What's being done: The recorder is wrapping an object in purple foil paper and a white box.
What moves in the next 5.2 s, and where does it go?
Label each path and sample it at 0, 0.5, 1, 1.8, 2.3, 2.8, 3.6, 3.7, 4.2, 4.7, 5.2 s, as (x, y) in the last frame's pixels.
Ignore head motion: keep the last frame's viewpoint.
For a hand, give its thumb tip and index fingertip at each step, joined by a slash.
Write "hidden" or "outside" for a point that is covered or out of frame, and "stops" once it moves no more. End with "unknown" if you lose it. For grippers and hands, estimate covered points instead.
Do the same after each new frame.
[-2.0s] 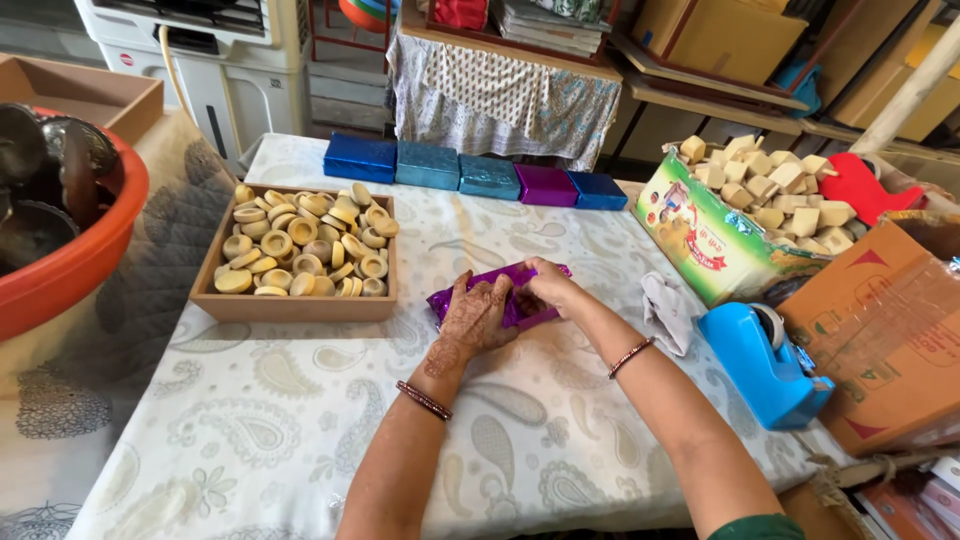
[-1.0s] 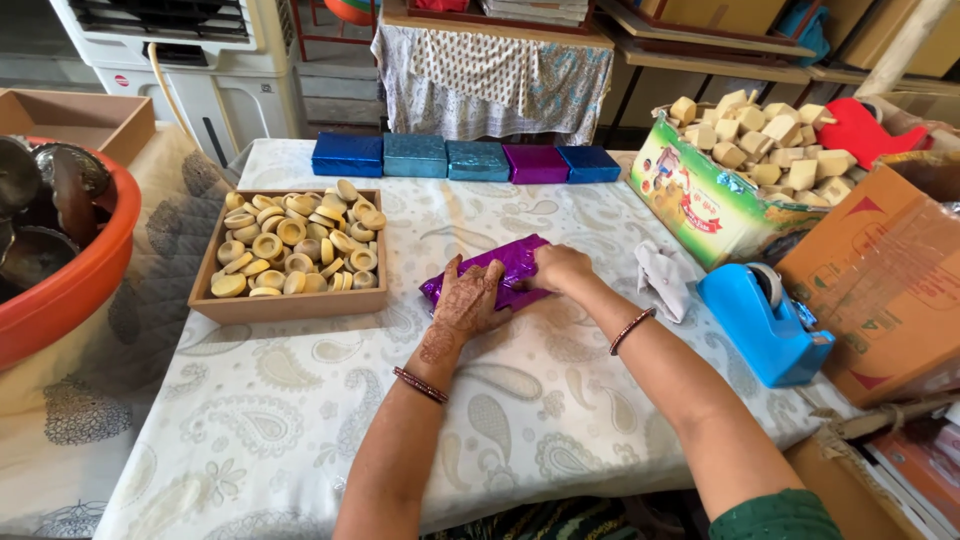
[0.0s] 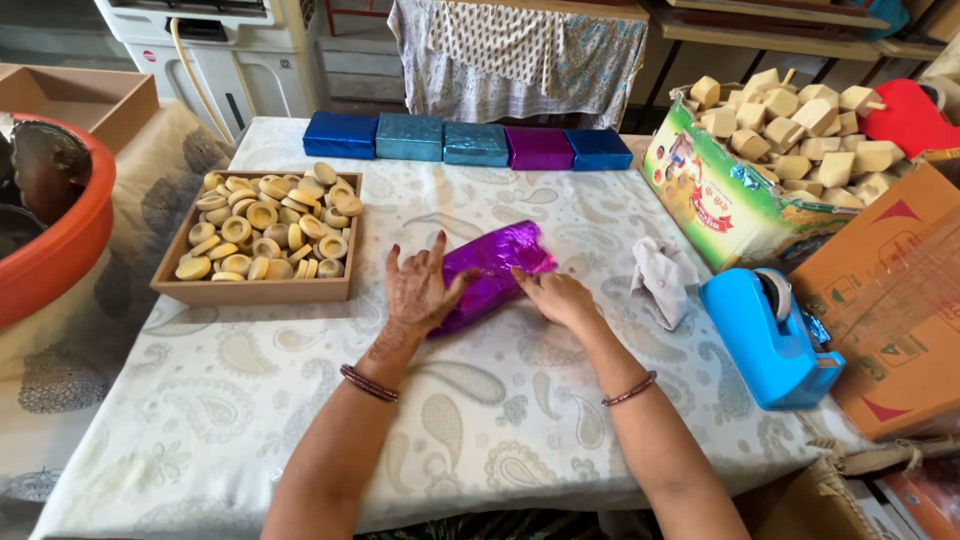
left hand: (477, 273)/(437, 234) (454, 266)/(440, 236) (470, 251)/(442, 217) (475, 256)/(453, 224) (478, 253)/(467, 231) (480, 252)/(468, 232) (484, 250)/(472, 236) (479, 242)/(472, 237) (479, 247)/(471, 235) (476, 246)/(482, 240) (479, 247)/(482, 239)
right hand: (515, 273)/(544, 300) (510, 272)/(515, 243) (507, 251)/(541, 200) (487, 252)/(502, 232) (500, 254)/(540, 174) (516, 261)/(513, 222) (499, 251)/(504, 239) (500, 245)/(504, 238) (504, 241)/(518, 209) (506, 247)/(494, 229) (501, 246)/(498, 235)

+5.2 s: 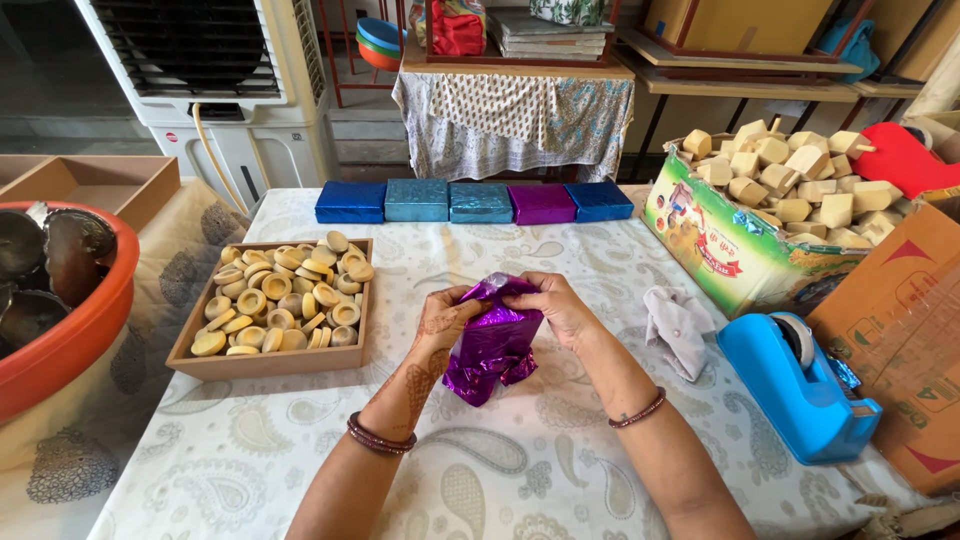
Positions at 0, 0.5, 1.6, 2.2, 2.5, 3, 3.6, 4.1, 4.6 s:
left hand: (485, 303)/(488, 295) (482, 306)/(484, 294) (483, 311)/(487, 296) (476, 310)/(483, 298) (484, 308)/(485, 297) (486, 325)/(488, 312) (485, 324)/(489, 304) (486, 310)/(488, 298) (491, 304)/(492, 296)
right hand: (507, 301)/(504, 290) (510, 300)/(505, 292) (508, 305)/(503, 295) (514, 330)/(495, 298) (517, 324)/(498, 300) (518, 318)/(501, 300) (514, 312)/(510, 307) (536, 329)/(512, 303) (799, 358)/(813, 346)

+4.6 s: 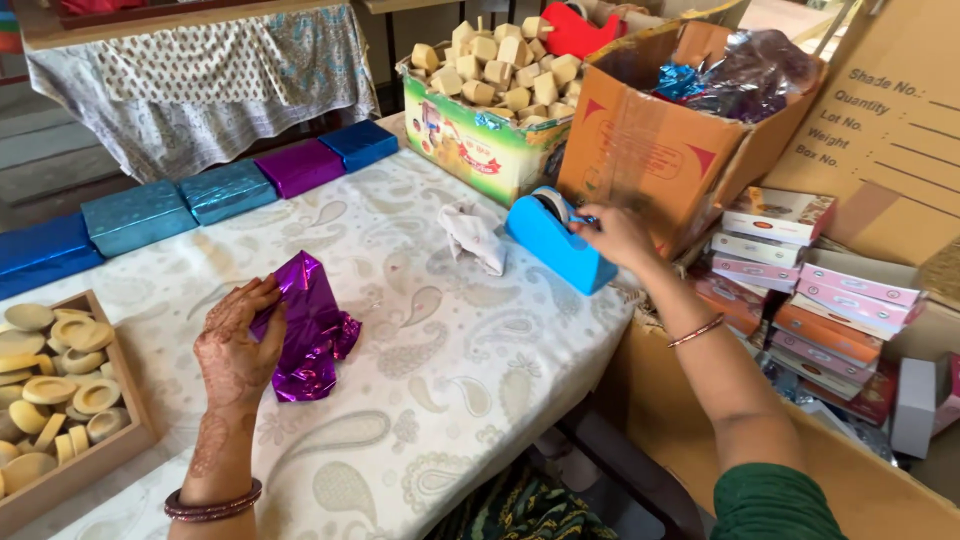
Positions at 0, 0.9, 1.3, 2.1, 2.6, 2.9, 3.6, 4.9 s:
left hand: (280, 304)/(277, 295) (276, 308)/(274, 297) (274, 308)/(270, 298) (275, 303)/(271, 296) (276, 301)/(272, 295) (274, 301)/(270, 293) (281, 313)/(276, 299) (302, 319)/(282, 287)
right hand: (567, 230)/(574, 215) (594, 222)/(593, 223) (616, 248)/(613, 247) (615, 250)/(607, 248) (612, 251)/(606, 256) (613, 274)/(606, 275) (343, 328)/(336, 321) (314, 293)/(331, 241)

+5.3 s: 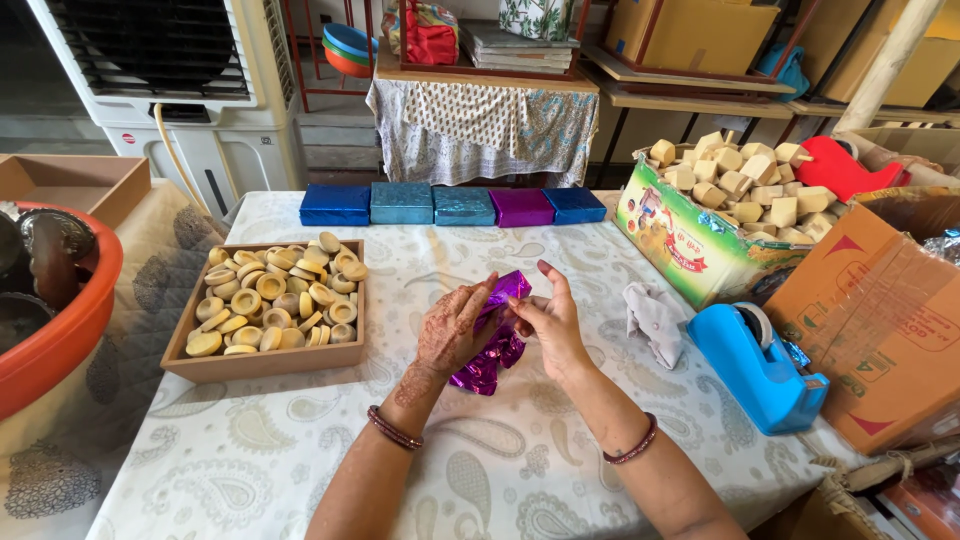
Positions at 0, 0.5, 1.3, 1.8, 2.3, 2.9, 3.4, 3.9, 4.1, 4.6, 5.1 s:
box wrapped in purple foil: (492, 330) (494, 332) (493, 331) (493, 332) (495, 332) (494, 338) (505, 347) (510, 339) stops
left hand: (503, 313)/(497, 278) (500, 322)/(498, 283) (498, 319)/(495, 299) (502, 319)/(495, 305) (499, 319)/(497, 294) (494, 326)/(495, 299) (511, 351)/(506, 323) (518, 344)/(515, 324) stops
right hand: (513, 300)/(537, 266) (510, 307)/(534, 269) (512, 313)/(531, 276) (517, 326)/(540, 276) (529, 318)/(554, 275) (522, 323)/(525, 299) (526, 331)/(522, 323) (536, 337)/(528, 331) (533, 341)/(529, 333) (529, 336)/(522, 322) (528, 336)/(524, 325)

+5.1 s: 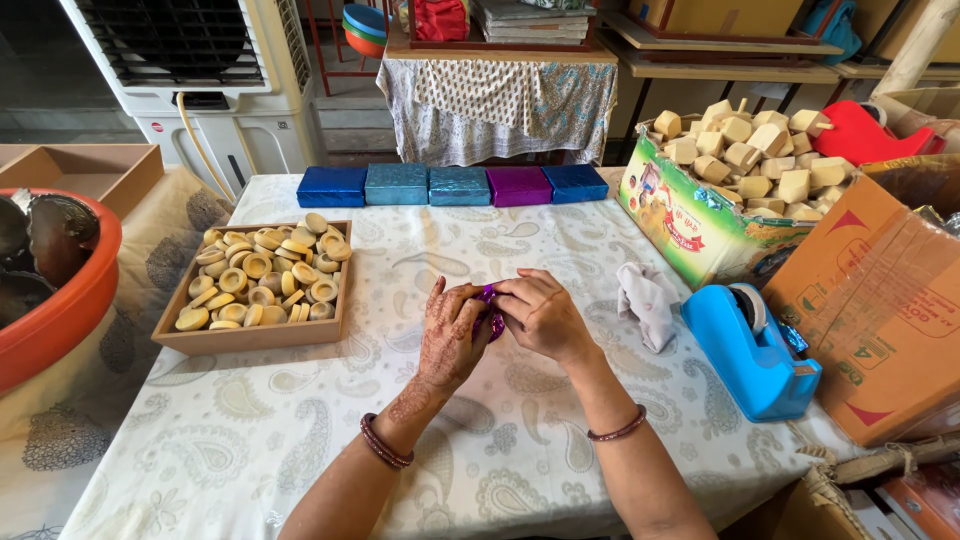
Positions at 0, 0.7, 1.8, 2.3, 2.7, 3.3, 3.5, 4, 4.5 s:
box wrapped in purple foil: (486, 314) (488, 309) (480, 261) (473, 294) (480, 309) (491, 314) (483, 309) (480, 297) (483, 306)
left hand: (496, 317)/(485, 302) (494, 321)/(486, 300) (467, 307)/(427, 258) (471, 318)/(437, 264) (471, 322)/(453, 267) (474, 326)/(474, 278) (467, 321)/(463, 273) (466, 319)/(436, 269) (470, 327)/(466, 301)
right hand: (499, 311)/(494, 299) (501, 307)/(495, 298) (497, 280)/(497, 267) (522, 289)/(521, 259) (492, 310)/(488, 288) (527, 280)/(515, 270) (524, 285)/(528, 284) (492, 311)/(494, 306) (479, 313)/(487, 311)

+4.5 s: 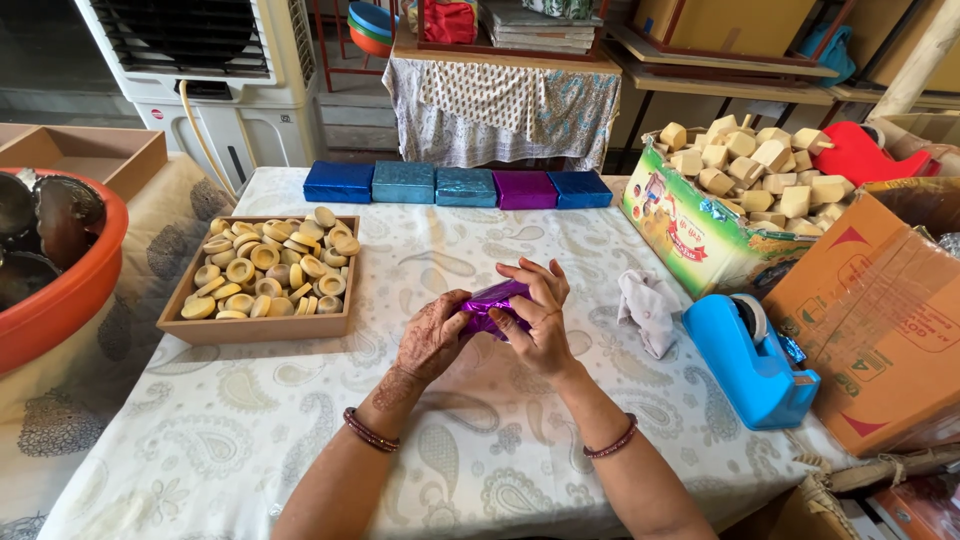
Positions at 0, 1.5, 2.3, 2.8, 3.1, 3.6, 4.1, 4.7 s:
box wrapped in purple foil: (490, 309) (478, 294) (484, 297) (472, 294) (486, 308) (483, 300) (469, 289) (475, 304)
left hand: (475, 329)/(473, 303) (468, 319)/(463, 291) (482, 338)/(457, 277) (463, 322)/(451, 297) (473, 328)/(465, 311) (472, 323)/(468, 304) (467, 319)/(459, 292) (471, 325)/(468, 297)
right hand: (487, 315)/(495, 314) (479, 333)/(494, 305) (496, 313)/(501, 302) (481, 345)/(491, 296) (482, 337)/(498, 297) (494, 324)/(500, 316) (500, 303)/(529, 276) (490, 318)/(497, 293)

